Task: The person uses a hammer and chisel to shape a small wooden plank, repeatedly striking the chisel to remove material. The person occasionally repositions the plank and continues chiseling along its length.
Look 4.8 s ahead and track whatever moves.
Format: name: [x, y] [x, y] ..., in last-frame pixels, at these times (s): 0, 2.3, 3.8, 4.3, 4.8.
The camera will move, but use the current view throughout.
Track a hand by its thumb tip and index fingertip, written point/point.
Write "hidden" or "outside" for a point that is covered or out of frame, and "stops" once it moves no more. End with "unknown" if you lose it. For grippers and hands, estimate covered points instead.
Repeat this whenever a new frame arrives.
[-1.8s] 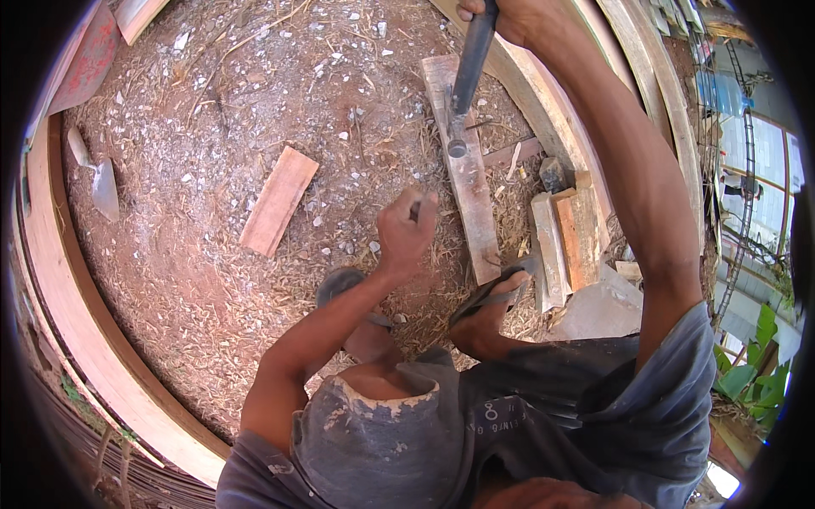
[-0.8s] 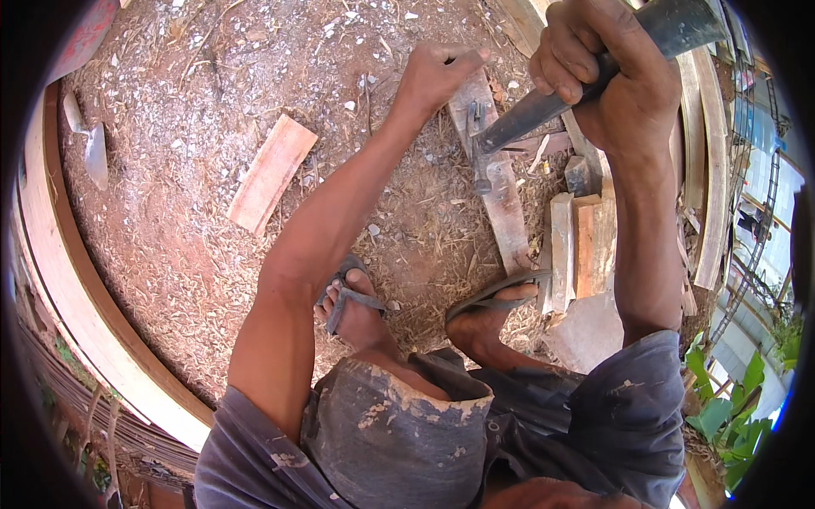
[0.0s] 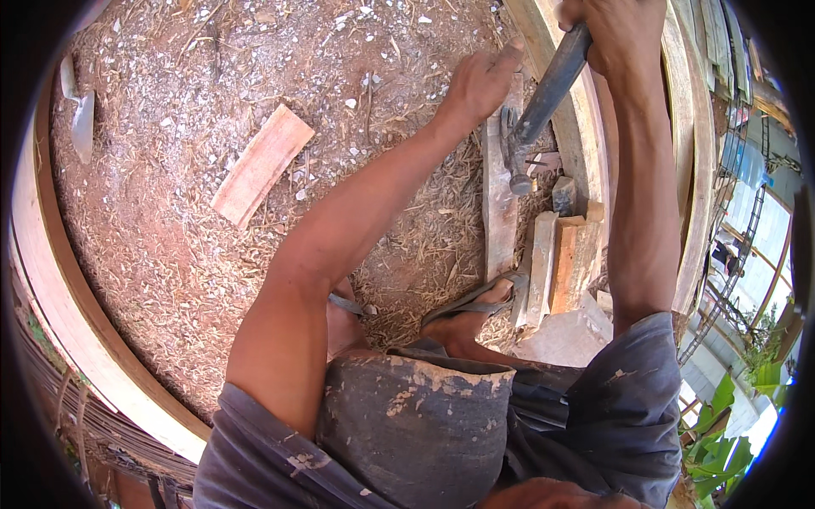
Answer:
claw hammer with dark handle: [548, 92] [594, 108] hidden [638, 191] [611, 235]
weathered wooden plank with nails: [500, 178] [490, 185] [481, 177] [479, 181] [494, 184]
left hand: [514, 40]/[502, 80] [514, 63]/[491, 64] [499, 60]/[477, 55] [488, 59]/[470, 52] [511, 76]/[497, 75]

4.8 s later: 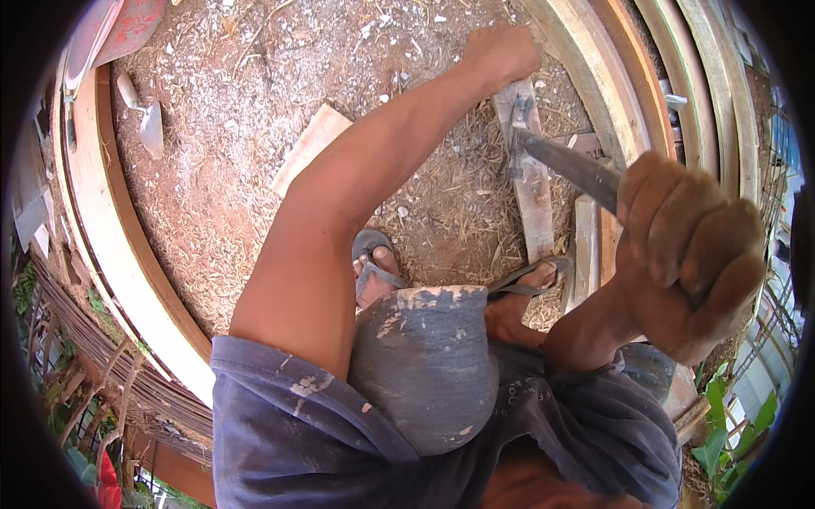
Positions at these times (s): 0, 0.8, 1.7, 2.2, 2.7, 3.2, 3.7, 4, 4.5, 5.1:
claw hammer with dark handle: [569, 165] [536, 181] [521, 67] [496, 101] [398, 140] [550, 203] [589, 172] [610, 177] [527, 184] [560, 184]
weathered wooden plank with nails: [530, 165] [527, 168] [517, 170] [523, 174] [516, 181] [497, 172] [487, 185] [509, 177] stops
left hand: [528, 60]/[518, 61] [525, 61]/[508, 71] [512, 48]/[496, 77] [520, 49]/[506, 69] [506, 58]/[491, 74] [489, 51]/[456, 63] [478, 59]/[441, 69] [499, 45]/[460, 65] [492, 56]/[459, 75] [497, 62]/[466, 69]
right hand: [759, 291]/[689, 295] [737, 256]/[661, 263] outside outside/[586, 9] outside/[417, 94] [315, 306]/[367, 281] [573, 139]/[575, 181] [560, 331]/[553, 285] [509, 375]/[514, 347] [439, 335]/[492, 318]

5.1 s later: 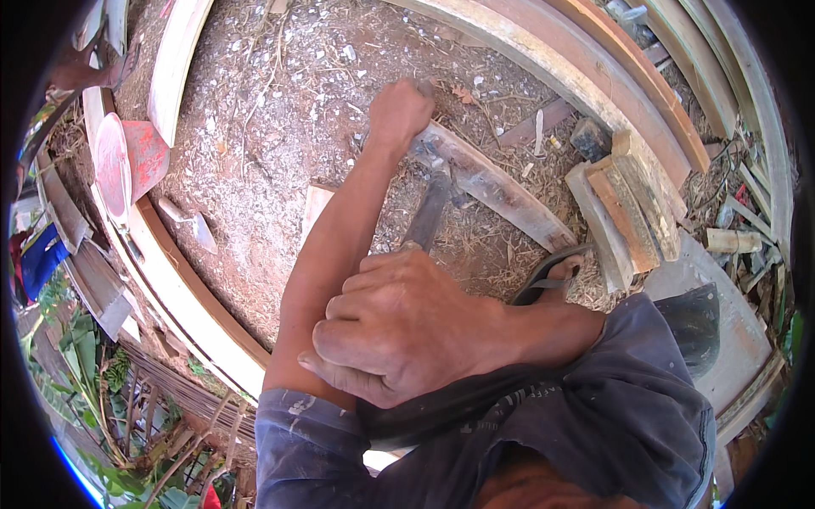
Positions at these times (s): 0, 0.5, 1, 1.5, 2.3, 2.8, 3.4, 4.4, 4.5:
claw hammer with dark handle: [425, 221] [444, 269] [491, 183] [506, 187] [485, 212] [493, 207] [460, 215] [312, 137] [291, 178]
weathered wooden plank with nails: [486, 181] [480, 198] [474, 188] [481, 185] [502, 174] [502, 176] [506, 169] [484, 183] [489, 182]
left hand: [429, 80]/[413, 97] [410, 95]/[392, 123] [406, 75]/[386, 98] [411, 79]/[397, 102] [437, 99]/[417, 106] [444, 63]/[429, 73] [463, 76]/[448, 80] [420, 84]/[413, 99] [418, 85]/[411, 99]
right hand: [319, 359]/[356, 347] [404, 462]/[398, 443] [423, 452]/[423, 332] [459, 394]/[485, 358] [415, 384]/[462, 374] [453, 323]/[498, 315] [437, 324]/[468, 326] [236, 181]/[281, 206] [239, 159]/[283, 187]

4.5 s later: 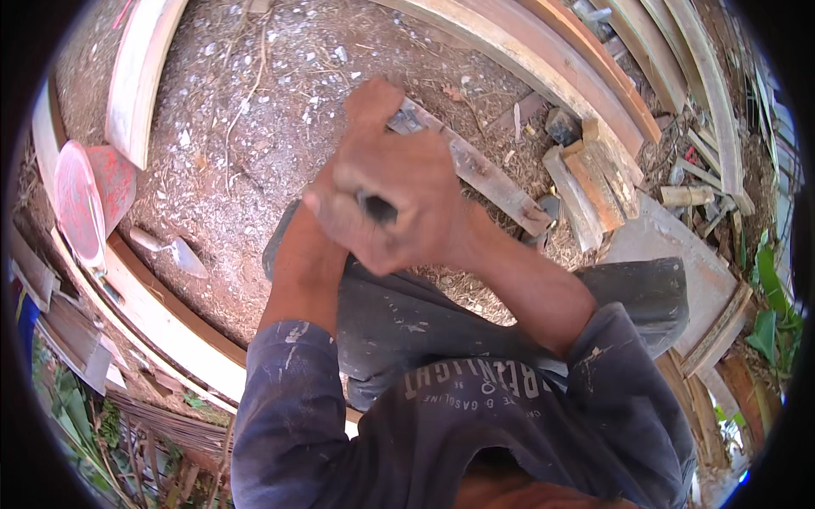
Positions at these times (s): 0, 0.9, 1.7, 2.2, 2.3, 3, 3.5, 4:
claw hammer with dark handle: [388, 185] [513, 94] [514, 86] [377, 39] [414, 107] [502, 71] [524, 69] [495, 64]
weathered wooden plank with nails: [471, 163] [476, 145] [471, 137] [485, 159] [483, 127] [479, 127] [496, 129] [487, 133]
left hand: [399, 78]/[387, 92] [436, 59]/[418, 50] [413, 54]/[410, 50] [430, 38]/[427, 44] [437, 38]/[433, 43] [435, 35]/[432, 42] [457, 30]/[451, 36] [440, 36]/[436, 41]
right hand: [324, 168]/[373, 193] [636, 26]/[627, 55] [626, 13]/[632, 45] [311, 50]/[352, 63] [266, 103]/[305, 99] outside/[554, 33] [621, 43]/[616, 89] [586, 28]/[602, 78]

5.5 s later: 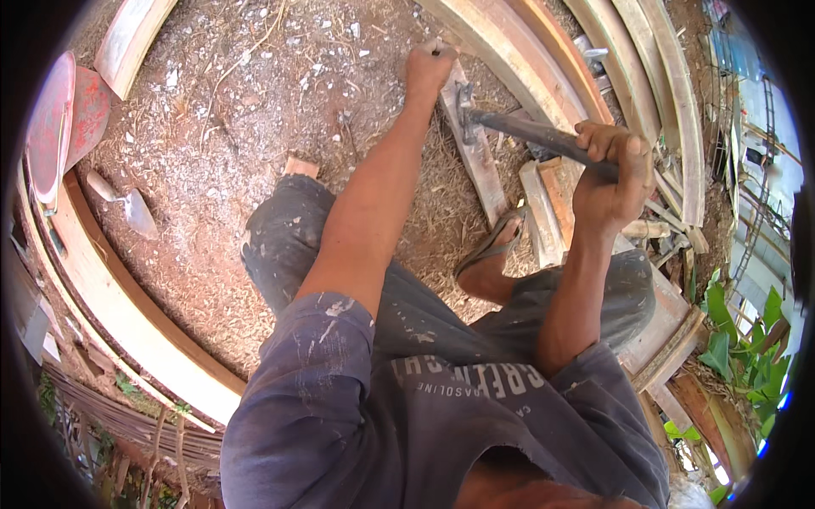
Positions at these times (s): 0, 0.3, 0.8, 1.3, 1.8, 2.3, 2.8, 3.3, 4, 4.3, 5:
claw hammer with dark handle: [528, 131] [517, 98] [534, 151] [513, 140] [513, 146] [464, 173] [477, 170] [472, 187] [512, 179] [506, 162] [511, 144]
weathered wooden plank with nails: [475, 149] [476, 146] [474, 150] [472, 150] [474, 156] [455, 139] [445, 143] [447, 143] [465, 154] [470, 156] [489, 130]
left hand: [455, 54]/[448, 57] [456, 48]/[450, 52] [455, 59]/[446, 63] [452, 57]/[444, 61] [454, 59]/[445, 62] [437, 57]/[428, 66] [421, 106]/[396, 102] [413, 78]/[393, 74] [453, 59]/[426, 66] [475, 63]/[451, 54] [473, 37]/[457, 26]
right hand: [644, 144]/[609, 155] [614, 62]/[601, 96] [612, 164]/[584, 169] [571, 181]/[579, 172] [589, 140]/[603, 151] [494, 209]/[494, 194] [488, 212]/[490, 207] [492, 209]/[492, 237] [505, 212]/[496, 219] [486, 200]/[498, 193] [492, 178]/[488, 151]

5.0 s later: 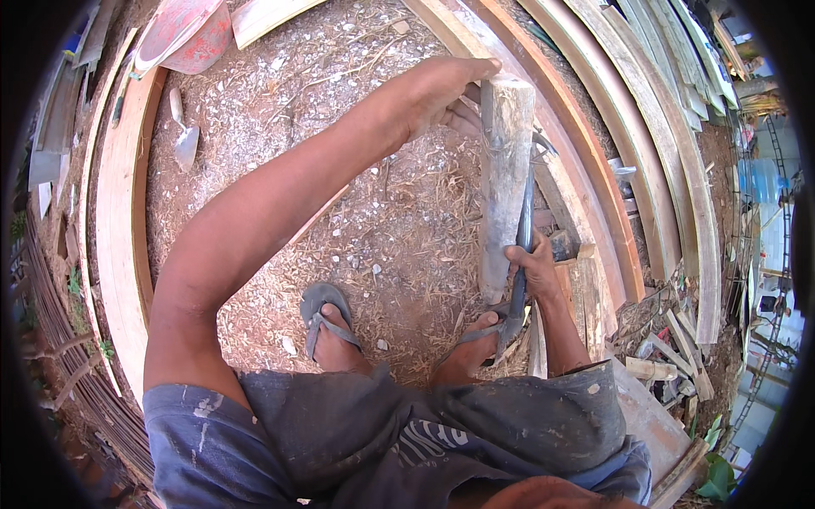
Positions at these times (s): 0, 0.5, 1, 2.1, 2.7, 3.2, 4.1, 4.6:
claw hammer with dark handle: [526, 223] [483, 236] [495, 271] [545, 194] [539, 199] [545, 205] [568, 234] [565, 250]
weathered wooden plank with nails: [506, 185] [479, 170] [489, 215] [458, 174] [466, 180] [469, 176] [470, 180] [455, 220]
left hand: [496, 68]/[492, 80] [473, 245]/[455, 212] [427, 252]/[421, 213] [433, 212]/[408, 178] [444, 224]/[419, 190] [446, 213]/[420, 180] [415, 227]/[403, 193] [414, 264]/[415, 231]
right hand: [500, 248]/[503, 231] [473, 209]/[465, 211] [480, 264]/[480, 275] [544, 199]/[534, 217] [533, 209]/[529, 222] [541, 206]/[528, 226] [554, 243]/[542, 258] [561, 250]/[550, 222]

